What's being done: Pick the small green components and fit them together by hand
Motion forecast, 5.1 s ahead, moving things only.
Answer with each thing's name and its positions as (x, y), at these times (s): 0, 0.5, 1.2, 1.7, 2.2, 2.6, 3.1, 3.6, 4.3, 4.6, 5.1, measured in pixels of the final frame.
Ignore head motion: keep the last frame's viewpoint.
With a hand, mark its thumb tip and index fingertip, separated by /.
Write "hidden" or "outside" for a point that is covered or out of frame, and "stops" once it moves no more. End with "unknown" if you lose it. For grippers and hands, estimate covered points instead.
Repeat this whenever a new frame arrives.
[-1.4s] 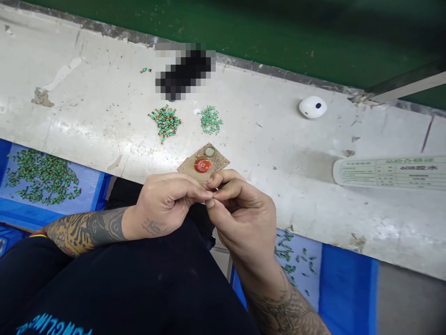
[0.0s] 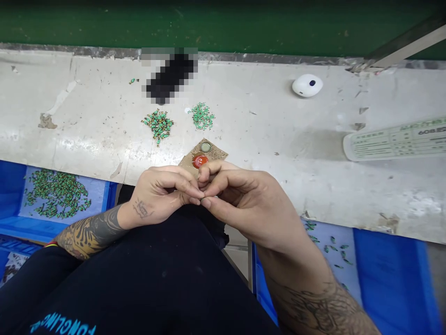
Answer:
left hand: (207, 198)/(204, 203) (203, 199)/(197, 198) (202, 207)/(195, 210) (240, 210)/(240, 216) (158, 151)/(160, 150) (152, 148)/(155, 149) (151, 147)/(155, 148) (150, 147)/(154, 148) (150, 149)/(154, 149) (166, 135)/(170, 134) (202, 115)/(208, 116)
right hand: (200, 199)/(206, 204) (197, 195)/(203, 199) (197, 207)/(203, 212) (246, 201)/(234, 194) (346, 225)/(360, 226) (226, 139)/(224, 142) (216, 127)/(210, 123) (212, 126)/(205, 120) (215, 119)/(207, 118) (213, 112)/(215, 108) (204, 112)/(214, 106)

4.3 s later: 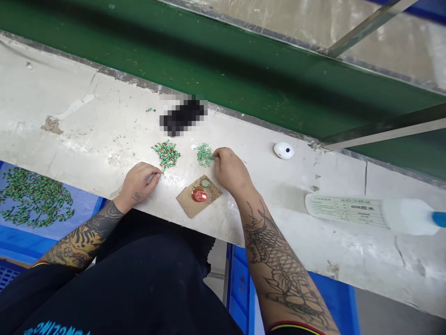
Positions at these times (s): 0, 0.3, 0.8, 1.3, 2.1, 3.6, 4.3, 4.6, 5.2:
tiny green pin: (213, 156) (217, 156) (220, 160) (224, 163) (210, 214) (206, 202) (213, 225) (216, 225) (210, 224)
small green and copper component: hidden hidden hidden hidden hidden (177, 182) (206, 220) (205, 218) (206, 224)
left hand: (158, 174)/(161, 175) (178, 169)/(182, 168) (212, 158)/(217, 161) (209, 156)/(213, 157) (212, 213)/(206, 218) (179, 185)/(182, 179) (210, 230)/(210, 214) (210, 225)/(208, 213) (210, 227)/(211, 218)
right hand: (218, 160)/(212, 156) (221, 157)/(222, 154) (217, 160)/(224, 155) (223, 163)/(234, 159) (208, 217)/(218, 211) (209, 204)/(221, 203) (213, 227)/(235, 227) (216, 228)/(237, 229) (208, 228)/(227, 230)

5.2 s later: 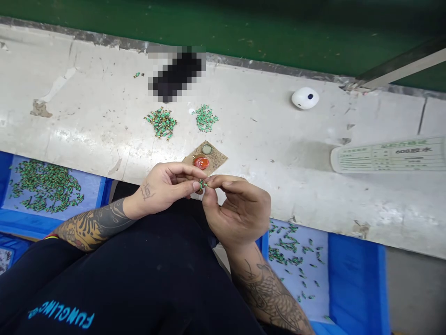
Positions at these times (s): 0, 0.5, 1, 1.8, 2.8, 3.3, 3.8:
left hand: (206, 186)/(208, 178) (203, 189)/(207, 180) (201, 188)/(209, 182) (206, 192)/(206, 189) (185, 206)/(197, 184) (147, 197)/(169, 170) (162, 189)/(173, 173)
right hand: (206, 190)/(224, 186) (204, 190)/(212, 187) (204, 189)/(205, 197) (206, 193)/(210, 197) unknown

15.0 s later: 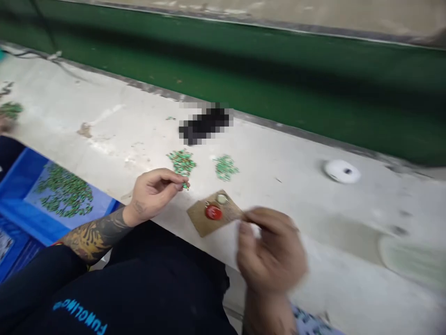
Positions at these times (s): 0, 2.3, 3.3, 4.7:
small green and copper component: (186, 185) hidden (215, 235) (211, 238)
left hand: (184, 182)/(184, 181) (209, 232)/(211, 232) (217, 233)/(213, 236) (223, 246)/(205, 238)
right hand: (237, 222)/(242, 215) (202, 231)/(209, 232) (214, 236)/(222, 236) (209, 235)/(214, 233)

